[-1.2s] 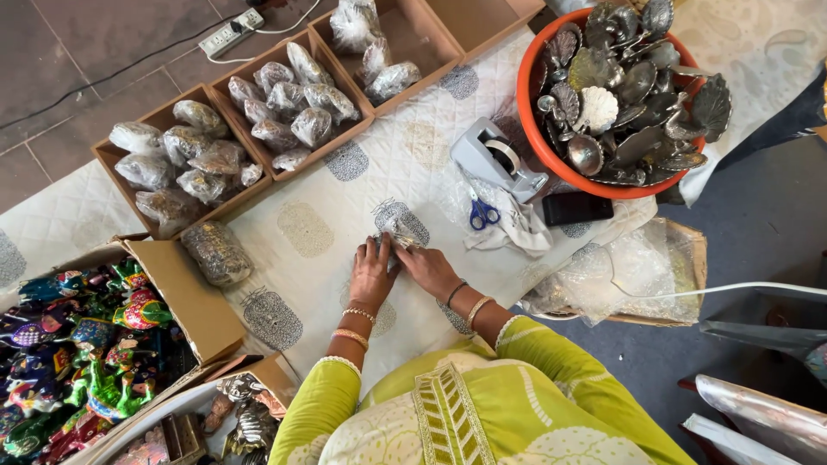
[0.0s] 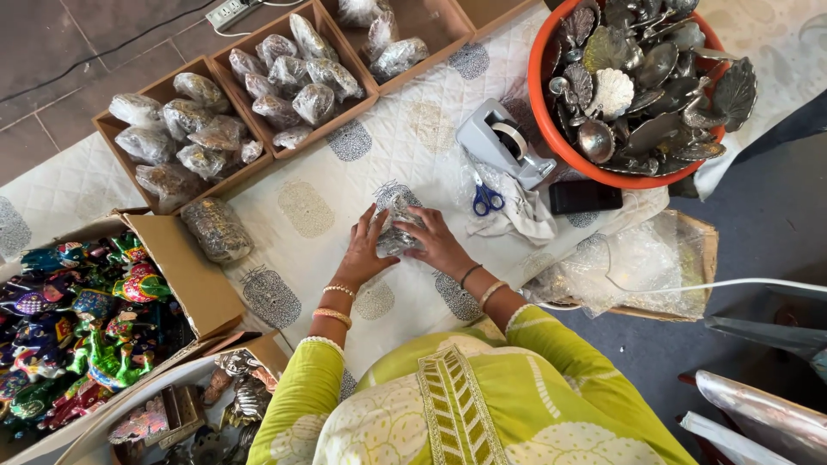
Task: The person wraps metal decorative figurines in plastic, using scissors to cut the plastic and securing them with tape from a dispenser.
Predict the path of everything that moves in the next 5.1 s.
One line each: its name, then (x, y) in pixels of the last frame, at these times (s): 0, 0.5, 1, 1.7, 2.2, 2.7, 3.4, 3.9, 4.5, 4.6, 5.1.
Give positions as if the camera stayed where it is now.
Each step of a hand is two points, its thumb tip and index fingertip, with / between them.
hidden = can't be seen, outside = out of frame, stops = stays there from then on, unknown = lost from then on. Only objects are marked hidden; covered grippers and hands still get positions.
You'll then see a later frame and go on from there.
plastic-wrapped silver figurine: (397, 232) (393, 231) (397, 234) (397, 236) (397, 235) (397, 230) (393, 226) (398, 219) (401, 207) (403, 205) (412, 194)
left hand: (398, 261)/(387, 208) (397, 259)/(378, 205) (394, 260)/(387, 209) (397, 258)/(384, 213) (396, 258)/(384, 208) (380, 227)/(380, 223) (392, 241)/(368, 222) (387, 229)/(375, 214) (390, 222)/(377, 202) (392, 220)/(380, 197) (391, 200)/(382, 180)
right hand: (404, 255)/(395, 224) (402, 250)/(394, 224) (404, 250)/(395, 224) (404, 249)/(394, 222) (404, 248)/(394, 220) (397, 218)/(397, 215) (412, 191)/(403, 205) (432, 185)/(409, 202) (446, 183)/(427, 185) (446, 178)/(425, 177) (420, 201)/(413, 165)

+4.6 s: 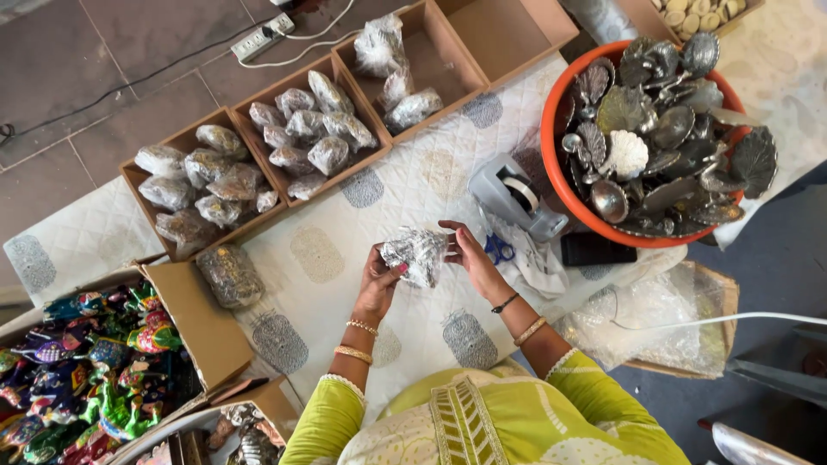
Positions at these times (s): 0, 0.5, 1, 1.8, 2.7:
plastic-wrapped silver figurine: (417, 254) (426, 245) (456, 112) (454, 72) (442, 59)
whitish plastic-wrapped figurine: (380, 46) (380, 46) (380, 46) (377, 66) (385, 66)
left hand: (406, 269)/(394, 246) (406, 249)/(397, 228) (362, 147)/(350, 136) (376, 81)/(375, 46) (389, 76)/(387, 40)
right hand: (460, 231)/(439, 227) (434, 254)/(428, 217) (456, 122)/(471, 88) (450, 70)/(473, 47) (437, 54)/(460, 35)

